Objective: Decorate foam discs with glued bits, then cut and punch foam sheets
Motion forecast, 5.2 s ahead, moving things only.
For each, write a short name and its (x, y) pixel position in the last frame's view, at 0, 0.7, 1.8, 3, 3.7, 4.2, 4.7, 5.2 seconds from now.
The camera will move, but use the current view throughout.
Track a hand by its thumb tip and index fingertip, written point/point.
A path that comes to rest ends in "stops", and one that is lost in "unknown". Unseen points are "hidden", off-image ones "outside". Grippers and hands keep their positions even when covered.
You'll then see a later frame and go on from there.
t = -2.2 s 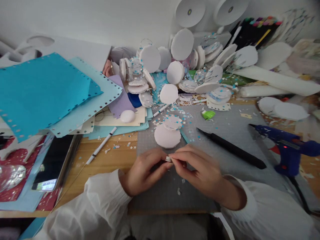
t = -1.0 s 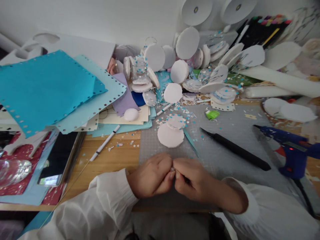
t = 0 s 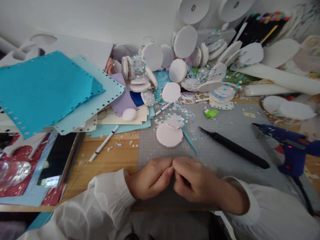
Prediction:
small white foam piece: (172, 170) (173, 172) (172, 174) (159, 189) (87, 192) (67, 204) (115, 181) (147, 166)
left hand: (173, 170)/(172, 181) (176, 178)/(175, 184) (174, 181)/(173, 183) (163, 211)/(155, 213) (89, 204)/(93, 208) (72, 215)/(77, 220) unknown
right hand: (178, 173)/(179, 183) (180, 174)/(188, 185) (178, 170)/(187, 180) (168, 196)/(155, 198) (180, 212)/(175, 189) (167, 214)/(166, 189) outside (171, 180)/(164, 166)

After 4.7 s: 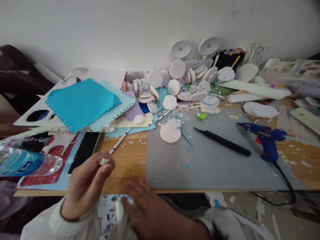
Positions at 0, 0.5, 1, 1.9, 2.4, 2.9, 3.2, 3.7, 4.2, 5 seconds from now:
small white foam piece: (134, 155) (154, 148) (171, 142) (168, 148) (168, 147) (170, 145) (170, 146) (175, 133) (177, 133) (172, 138)
thick white foam disc: (170, 134) (170, 134) (170, 134) (170, 134) (170, 134) (170, 134) (170, 134) (167, 134) (164, 137) (163, 147)
right hand: (130, 232)/(120, 211) (172, 157)/(166, 146) (174, 146)/(169, 142) (171, 150)/(165, 148) (172, 151)/(167, 147) (171, 143)/(171, 153) (171, 146)/(170, 152) (176, 134)/(173, 135) (179, 134)/(175, 134) (175, 141)/(171, 139)

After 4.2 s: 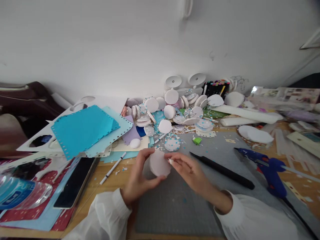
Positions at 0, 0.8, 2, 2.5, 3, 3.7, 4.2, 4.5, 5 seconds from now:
small white foam piece: (170, 161) (166, 165) (162, 171) (162, 171) hidden hidden hidden hidden hidden
thick white foam disc: (160, 164) (157, 176) (137, 176) (147, 171) (152, 162) (152, 162) stops
blue hot glue gun: (265, 164) (265, 164) (263, 164) (255, 157) (245, 148) (199, 156) (197, 156) (195, 158) (195, 159)
left hand: (164, 176)/(155, 152) (161, 191)/(159, 152) (126, 165)/(143, 163) (137, 166)/(149, 152) (141, 155)/(155, 147) (144, 150)/(158, 148) (145, 153)/(158, 148) (147, 154)/(158, 147) (147, 155)/(158, 147)
right hand: (172, 162)/(169, 161) (170, 168)/(166, 166) (252, 171)/(269, 182) unknown

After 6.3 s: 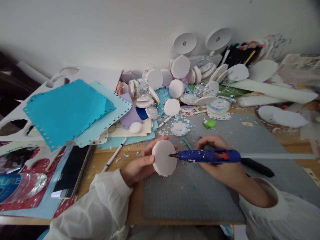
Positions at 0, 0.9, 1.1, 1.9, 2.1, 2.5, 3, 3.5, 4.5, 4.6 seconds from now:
thick white foam disc: (165, 158) (165, 159) (165, 159) (164, 158) (165, 159) (165, 159) (165, 159) (164, 159) (153, 146) (152, 144)
left hand: (155, 158)/(167, 139) (156, 161)/(168, 139) (157, 161)/(168, 139) (154, 161)/(166, 138) (156, 164)/(168, 139) (155, 164)/(167, 139) (155, 164)/(167, 139) (154, 162)/(166, 138) (136, 141)/(155, 130) (136, 139)/(154, 130)
right hand: (198, 155)/(199, 147) (198, 155)/(202, 149) (198, 154)/(204, 150) (199, 155)/(208, 154) (201, 154)/(209, 154) stops

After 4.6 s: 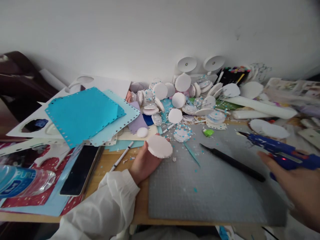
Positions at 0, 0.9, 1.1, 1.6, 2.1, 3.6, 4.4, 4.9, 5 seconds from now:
small white foam piece: (174, 159) (174, 159) (174, 159) (186, 153) (183, 160) (178, 161) (172, 156) (172, 159) (172, 159)
thick white foam disc: (159, 146) (159, 148) (158, 147) (164, 155) (175, 162) (175, 163) (172, 158) (172, 161) (172, 161)
left hand: (147, 140)/(161, 134) (147, 141)/(161, 136) (145, 141)/(159, 135) (149, 145)/(166, 139) (167, 163)/(176, 146) (168, 165)/(175, 147) (163, 149)/(173, 146) (172, 158)/(172, 149) (173, 158)/(172, 149)

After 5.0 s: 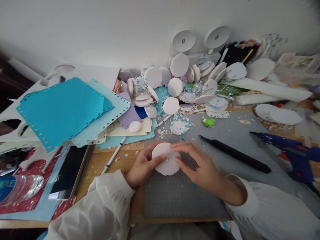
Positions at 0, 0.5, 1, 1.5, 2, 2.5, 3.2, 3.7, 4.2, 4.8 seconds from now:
small white foam piece: (167, 157) (166, 157) (164, 154) (165, 154) (168, 156) (167, 158) (170, 164) stops
thick white foam disc: (166, 159) (167, 160) (163, 155) (165, 157) (168, 158) (168, 160) (170, 168) stops
blue hot glue gun: (293, 151) (293, 151) (293, 151) (293, 151) outside (211, 149) (209, 152) (209, 152) (210, 152) (211, 154)
left hand: (167, 156)/(168, 144) (164, 153)/(167, 144) (165, 154)/(161, 138) (169, 172)/(163, 139) (173, 180)/(166, 141) (171, 184)/(165, 143) (175, 189)/(169, 150) stops
right hand: (178, 158)/(174, 152) (177, 159)/(173, 153) (221, 135)/(222, 132) (275, 158)/(297, 171) (289, 145)/(319, 171) (202, 152)/(206, 148) (202, 154)/(205, 151) (204, 153)/(205, 151) (206, 153)/(207, 151) (205, 154)/(208, 153)

